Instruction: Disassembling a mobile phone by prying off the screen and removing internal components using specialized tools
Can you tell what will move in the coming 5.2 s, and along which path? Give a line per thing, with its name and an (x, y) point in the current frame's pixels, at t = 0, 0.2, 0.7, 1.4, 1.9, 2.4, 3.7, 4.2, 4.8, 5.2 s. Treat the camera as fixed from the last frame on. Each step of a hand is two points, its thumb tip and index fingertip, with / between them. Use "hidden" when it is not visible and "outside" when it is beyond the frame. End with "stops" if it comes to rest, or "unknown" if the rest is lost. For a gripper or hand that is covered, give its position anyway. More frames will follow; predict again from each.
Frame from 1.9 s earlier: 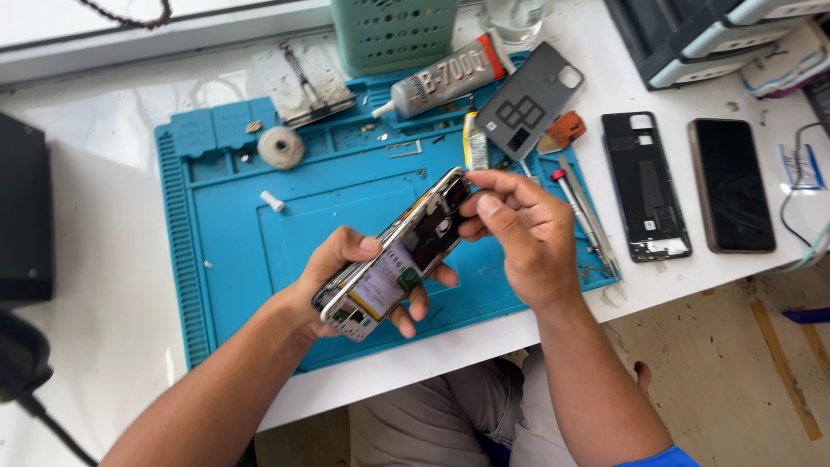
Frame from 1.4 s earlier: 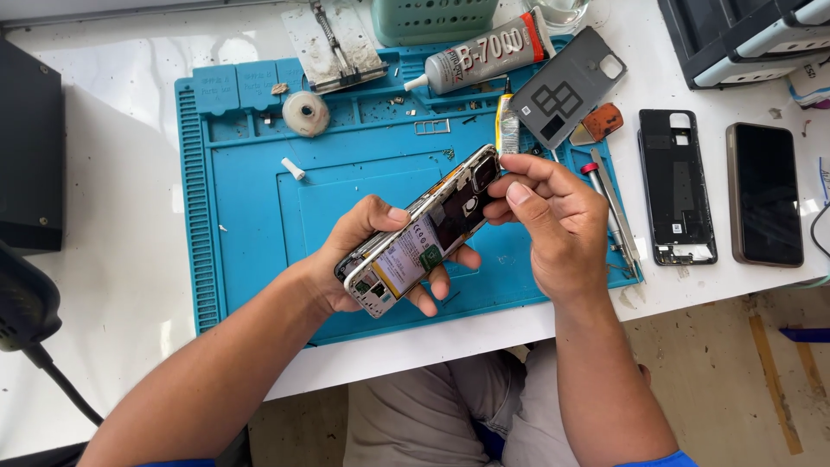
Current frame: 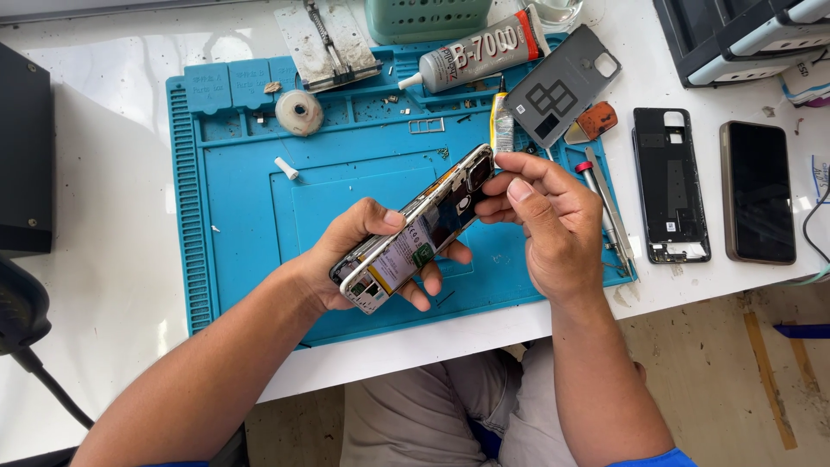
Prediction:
smartphone body with screen and battery: (409, 226) (412, 225) (437, 218) (447, 208) (447, 208) (448, 208) (453, 230) (457, 240) (460, 248) (460, 251)
silver phone midframe: (416, 230) (421, 229) (449, 233) hidden hidden hidden hidden hidden hidden hidden
small black camera cover: (479, 170) (483, 174) hidden hidden hidden hidden hidden hidden (476, 187) (476, 187)
left hand: (395, 221)/(466, 228) (399, 233)/(466, 230) (435, 278)/(445, 157) (428, 278)/(422, 152) (429, 281)/(422, 152) (430, 285)/(422, 154) (423, 301)/(439, 177) (417, 304)/(447, 186) (417, 306)/(456, 194) (418, 307)/(458, 197)
right hand: (518, 184)/(501, 159) (523, 182)/(504, 157) (528, 191)/(502, 155) (528, 190)/(504, 154) (531, 193)/(514, 161) (529, 200)/(518, 169) (526, 221)/(498, 171) (528, 228)/(502, 172) (531, 234)/(511, 174) (527, 228)/(504, 171)

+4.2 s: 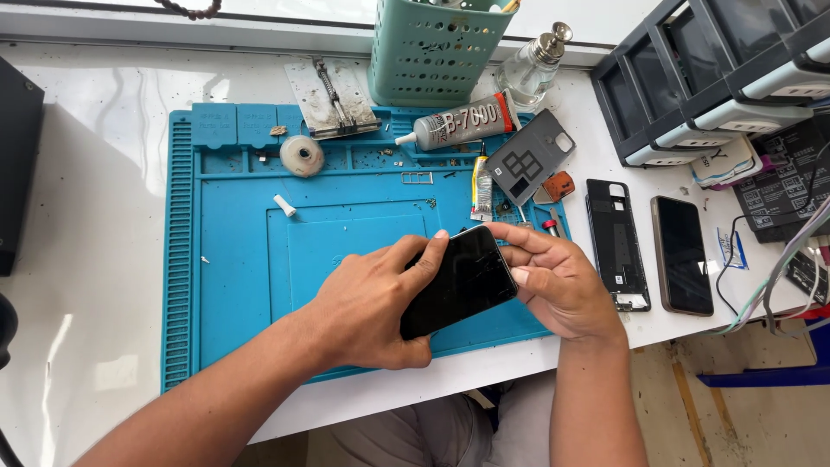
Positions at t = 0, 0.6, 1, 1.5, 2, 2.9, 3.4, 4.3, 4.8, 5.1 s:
smartphone body with screen and battery: (451, 284) (454, 292) (455, 294) (453, 294) stops
left hand: (415, 343)/(447, 235) (415, 345)/(455, 243) stops
right hand: (514, 276)/(489, 226) (515, 281)/(498, 228) (514, 276)/(493, 225) (511, 274)/(485, 230) (507, 273)/(483, 229) (503, 263)/(486, 237) (501, 261)/(487, 240) (498, 257)/(482, 242) (500, 267)/(474, 243) (500, 274)/(476, 241)

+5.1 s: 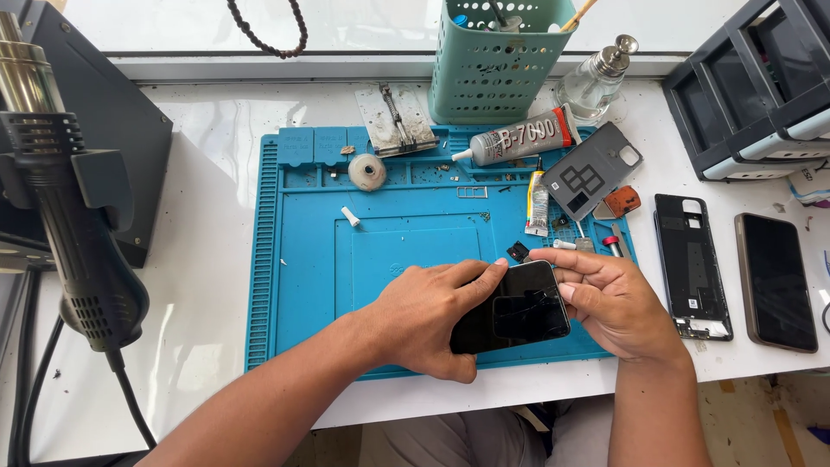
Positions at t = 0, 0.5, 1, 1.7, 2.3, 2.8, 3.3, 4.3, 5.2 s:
smartphone body with screen and battery: (503, 310) (508, 312) (507, 291) (476, 265) (479, 265) (468, 261) (446, 256) (428, 256) (441, 261)
silver phone midframe: hidden hidden (512, 301) (492, 275) (495, 275) (494, 274) (503, 270) (516, 273) (499, 268)
left hand: (469, 363)/(509, 259) (469, 364)/(510, 259) (473, 353)/(492, 244) (489, 298)/(475, 218) (494, 297)/(476, 217) (477, 287)/(472, 227) (442, 258)/(470, 239) (412, 258)/(441, 242) (461, 284)/(469, 250)
right hand: (558, 288)/(534, 255) (558, 280)/(535, 256) (570, 262)/(535, 236) (499, 287)/(496, 229) (500, 278)/(491, 241) (501, 274)/(488, 245) (522, 267)/(497, 243) (532, 270)/(510, 248) (523, 290)/(506, 250)

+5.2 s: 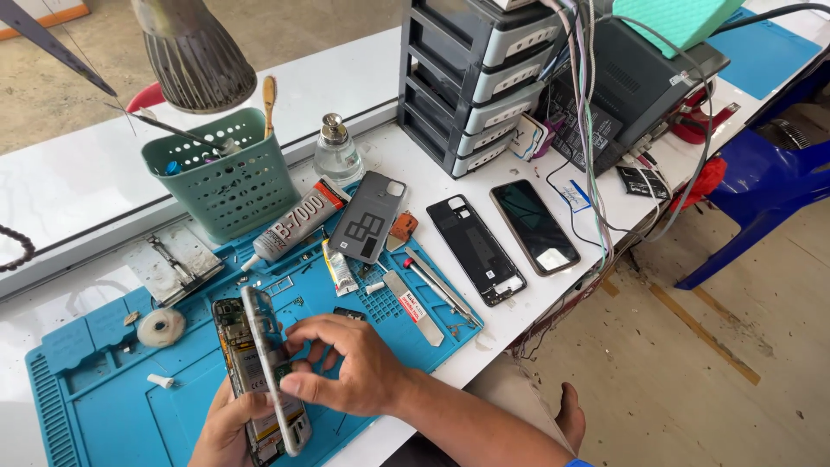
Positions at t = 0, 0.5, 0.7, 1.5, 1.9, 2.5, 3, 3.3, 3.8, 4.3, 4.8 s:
smartphone body with screen and battery: (253, 379) (222, 371) (218, 372) (217, 377) (221, 375) stops
silver phone midframe: (274, 370) (241, 354) (237, 353) (233, 362) (238, 362) (240, 359) stops
left hand: (275, 390)/(284, 348) (241, 373)/(257, 324) (233, 375)/(250, 323) (229, 387)/(255, 323) (231, 383)/(259, 321) (233, 381)/(262, 318) stops
right hand: (290, 381)/(286, 344) (284, 436)/(274, 373) (291, 418)/(278, 382) (298, 415)/(277, 388) (299, 416)/(282, 392) (301, 414)/(284, 391) (301, 416)/(284, 393) (301, 415)/(286, 391) (302, 417)/(285, 391) (305, 416)/(287, 390) (305, 411)/(285, 389)

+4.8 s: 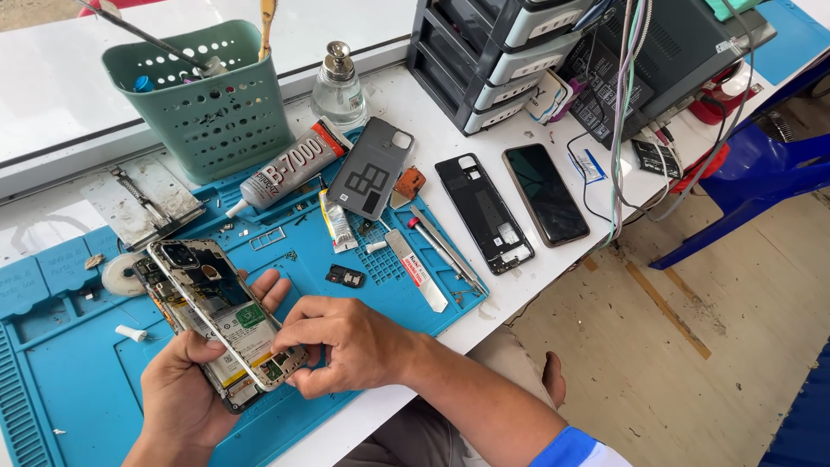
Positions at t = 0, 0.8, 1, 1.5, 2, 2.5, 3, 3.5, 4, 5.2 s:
smartphone body with screen and battery: (204, 332) (204, 333) (202, 332) (206, 326) (212, 323) (210, 317) (213, 311) (185, 305) (180, 312) (198, 312)
silver phone midframe: (226, 314) (226, 314) (226, 314) (222, 308) (244, 283) (257, 270) (265, 271) (259, 272) (270, 265) (253, 276)
left hand: (222, 346)/(252, 276) (221, 346)/(252, 275) (220, 345)/(253, 277) (217, 349)/(259, 277) (217, 352)/(241, 278) (212, 353)/(244, 277) (219, 342)/(242, 278) (194, 337)/(219, 275) (181, 343)/(218, 261) (208, 297)/(216, 284)
right hand: (296, 376)/(274, 351) (297, 373)/(277, 350) (298, 372)/(274, 350) (293, 375)/(271, 348) (294, 361)/(281, 334) (298, 351)/(281, 328) (298, 336)/(294, 317) (292, 313)/(298, 312) (316, 280)/(320, 312) (300, 298)/(305, 323)

